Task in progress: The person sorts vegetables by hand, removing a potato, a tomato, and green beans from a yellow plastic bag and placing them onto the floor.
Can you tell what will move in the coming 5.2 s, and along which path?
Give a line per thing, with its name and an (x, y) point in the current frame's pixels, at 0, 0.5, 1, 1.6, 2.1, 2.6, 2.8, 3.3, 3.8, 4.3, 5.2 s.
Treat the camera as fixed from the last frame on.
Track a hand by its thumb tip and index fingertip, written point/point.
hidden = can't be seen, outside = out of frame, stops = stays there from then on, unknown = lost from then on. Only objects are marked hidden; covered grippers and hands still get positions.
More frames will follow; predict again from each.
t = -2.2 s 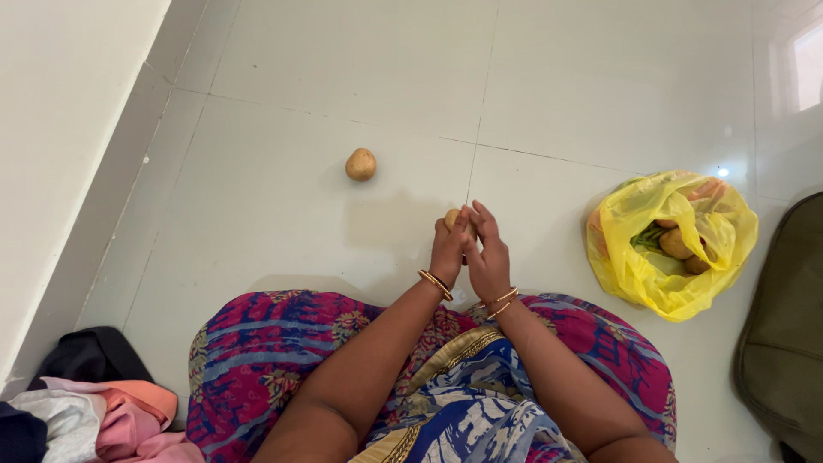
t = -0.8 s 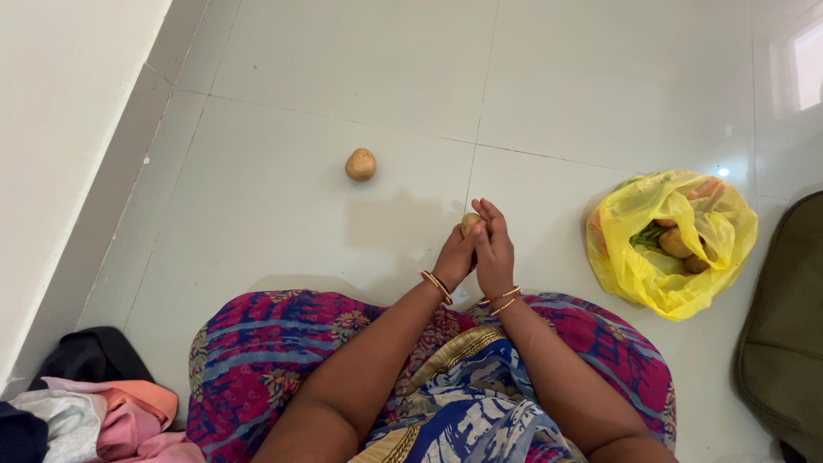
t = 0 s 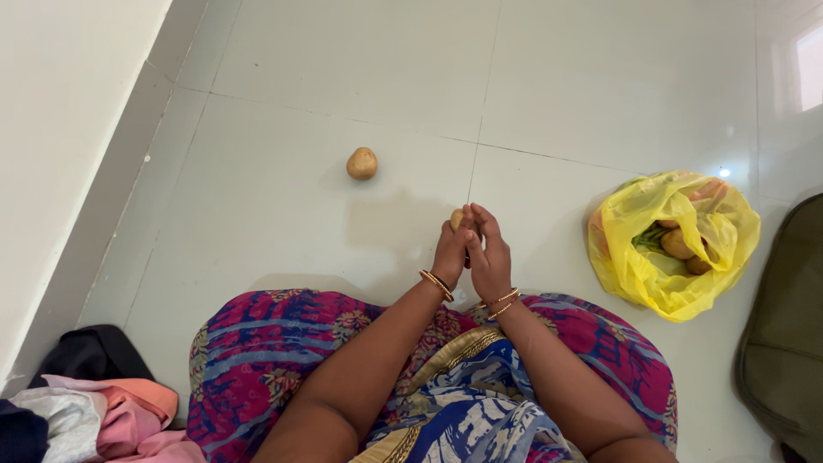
light brown potato: (460, 221) (483, 234) (463, 228) (483, 248) (471, 230) (487, 246) (488, 243) (471, 239) (485, 255) (480, 231) (482, 228)
left hand: (468, 211)/(472, 228) (468, 216)/(487, 232) (448, 210)/(470, 229) (479, 219)/(488, 250) (459, 209)/(477, 230) (483, 225)/(493, 234) (492, 232)/(496, 236) (471, 215)/(471, 228) (490, 227)/(495, 252) (493, 224)/(485, 236) (465, 219)/(481, 242)
right hand: (470, 230)/(476, 207) (503, 217)/(486, 213) (463, 231)/(470, 218) (495, 220)/(476, 222) (472, 225)/(468, 213) (500, 217)/(479, 223) (505, 217)/(482, 223) (477, 222)/(478, 211) (500, 212)/(483, 214) (499, 216)/(473, 224) (488, 220)/(485, 217)

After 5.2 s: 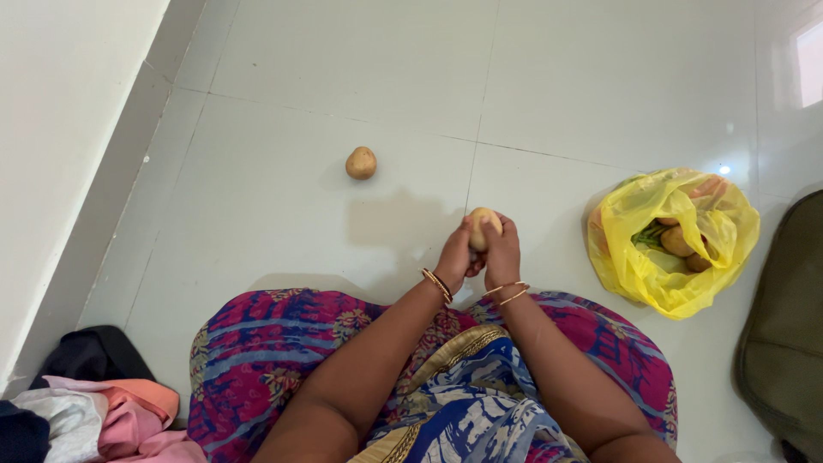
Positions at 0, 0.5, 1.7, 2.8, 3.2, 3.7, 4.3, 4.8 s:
light brown potato: (482, 228) (466, 228) (470, 226) (347, 198) (347, 204) (349, 223) stops
left hand: (465, 218)/(481, 241) (469, 214)/(485, 225) (452, 216)/(462, 219) (364, 199)/(325, 195) (369, 203)/(321, 205) (417, 245)/(401, 227) (459, 305)/(452, 288) (463, 314)/(458, 296)
right hand: (488, 219)/(485, 216) (461, 231)/(473, 206) (490, 215)/(480, 206) (449, 236)/(441, 231) (445, 242)/(446, 233) (619, 241)/(617, 240) (601, 242)/(602, 229) (632, 233)/(649, 232)

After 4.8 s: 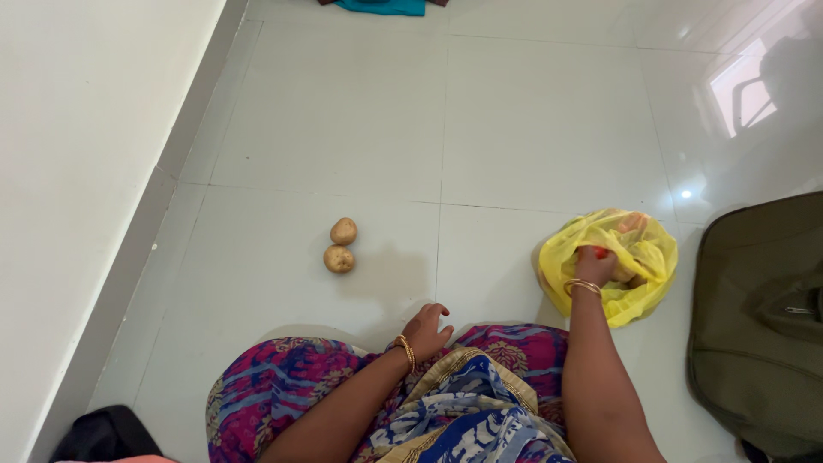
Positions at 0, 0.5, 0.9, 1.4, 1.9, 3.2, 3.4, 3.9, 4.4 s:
red tomato: (601, 253) (538, 240) (453, 276) (436, 277) (439, 279) (455, 293) (448, 286) (439, 278) (430, 269)
left hand: (451, 329)/(445, 314) (455, 309)/(450, 306) (442, 281)/(454, 290) (426, 265)/(440, 276) (428, 270)/(439, 276) (448, 279)/(459, 301) (439, 273)/(454, 293) (444, 275)/(455, 290) (420, 266)/(438, 275)
right hand: (588, 241)/(602, 239) (554, 232)/(545, 231) (462, 263)/(458, 262) (438, 272)/(436, 264) (444, 265)/(431, 266) (455, 255)/(438, 266) (451, 257)/(435, 265) (432, 270)/(430, 261) (434, 268)/(431, 260)

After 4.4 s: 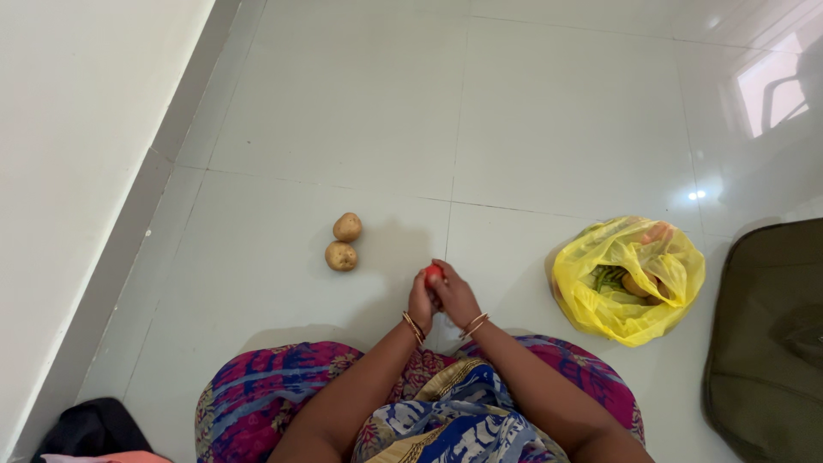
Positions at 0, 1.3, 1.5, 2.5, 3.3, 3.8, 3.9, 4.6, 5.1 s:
red tomato: (433, 274) (455, 300) (445, 290) (433, 274) (429, 278) (447, 284) (445, 283) (440, 291) (431, 283)
left hand: (423, 270)/(441, 280) (452, 282)/(460, 297) (438, 275)/(450, 292) (426, 266)/(443, 274) (415, 267)/(438, 275) (437, 265)/(451, 294) (436, 265)/(448, 289) (431, 265)/(444, 291) (418, 265)/(439, 283)
right hand: (437, 274)/(435, 264) (454, 259)/(443, 260) (446, 265)/(436, 267) (433, 275)/(433, 259) (424, 283)/(431, 261) (452, 263)/(438, 279) (452, 264)/(438, 277) (437, 271)/(430, 273) (432, 278)/(429, 271)

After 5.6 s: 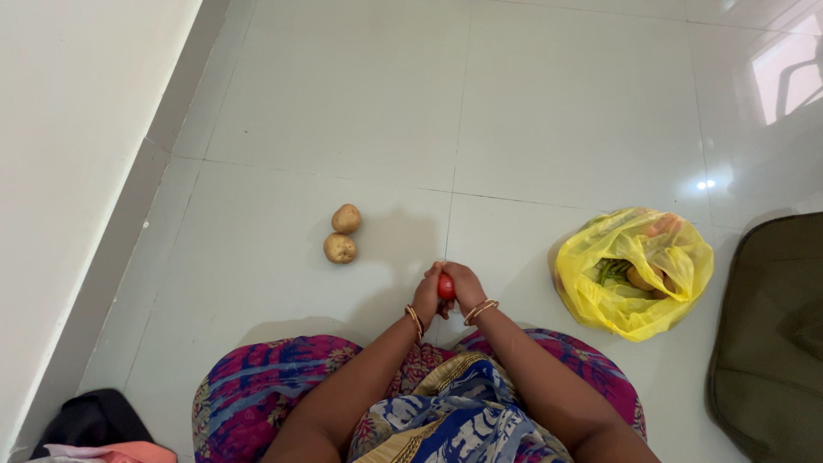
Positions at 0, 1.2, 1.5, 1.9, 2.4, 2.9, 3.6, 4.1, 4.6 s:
red tomato: (445, 286) (449, 273) (425, 264) (449, 280) (425, 264) (447, 284) (430, 267) (449, 277) (429, 266)
left hand: (434, 261)/(452, 289) (448, 265)/(455, 273) (414, 254)/(431, 261) (446, 263)/(455, 276) (415, 253)/(433, 265) (448, 265)/(453, 282) (421, 254)/(438, 263) (450, 269)/(450, 286) (417, 255)/(435, 264)
right hand: (446, 262)/(432, 273) (459, 255)/(443, 269) (430, 272)/(435, 253) (452, 253)/(434, 266) (432, 271)/(434, 255) (449, 255)/(434, 260) (426, 276)/(429, 250) (459, 250)/(434, 263) (427, 273)/(430, 250)

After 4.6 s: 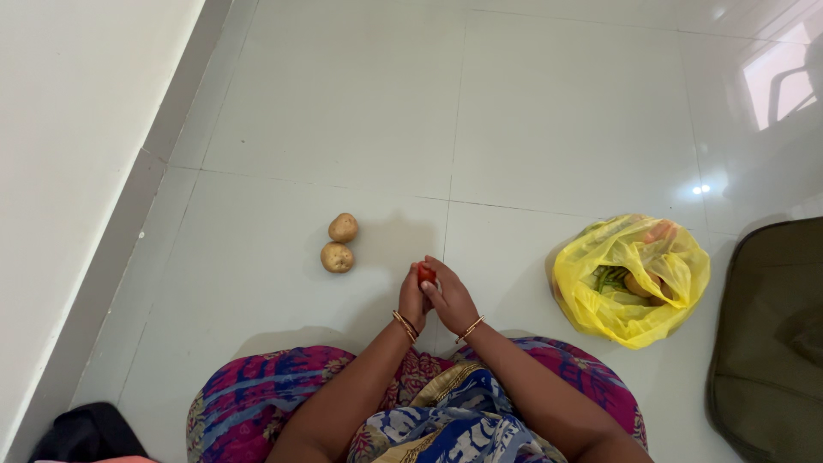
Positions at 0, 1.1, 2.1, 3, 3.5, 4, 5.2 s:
red tomato: (426, 274) (421, 279) (427, 277) (430, 276) (431, 275) hidden (447, 292)
left hand: (413, 262)/(432, 271) (411, 263)/(426, 272) (417, 267)/(438, 274) (436, 271)/(448, 284) (418, 265)/(435, 279) (436, 271)/(449, 283) (447, 276)/(448, 292)
right hand: (424, 281)/(426, 258) (417, 289)/(421, 264) (422, 281)/(424, 265) (433, 274)/(432, 256) (434, 273)/(435, 266) (430, 276)/(430, 257) (447, 259)/(429, 268)

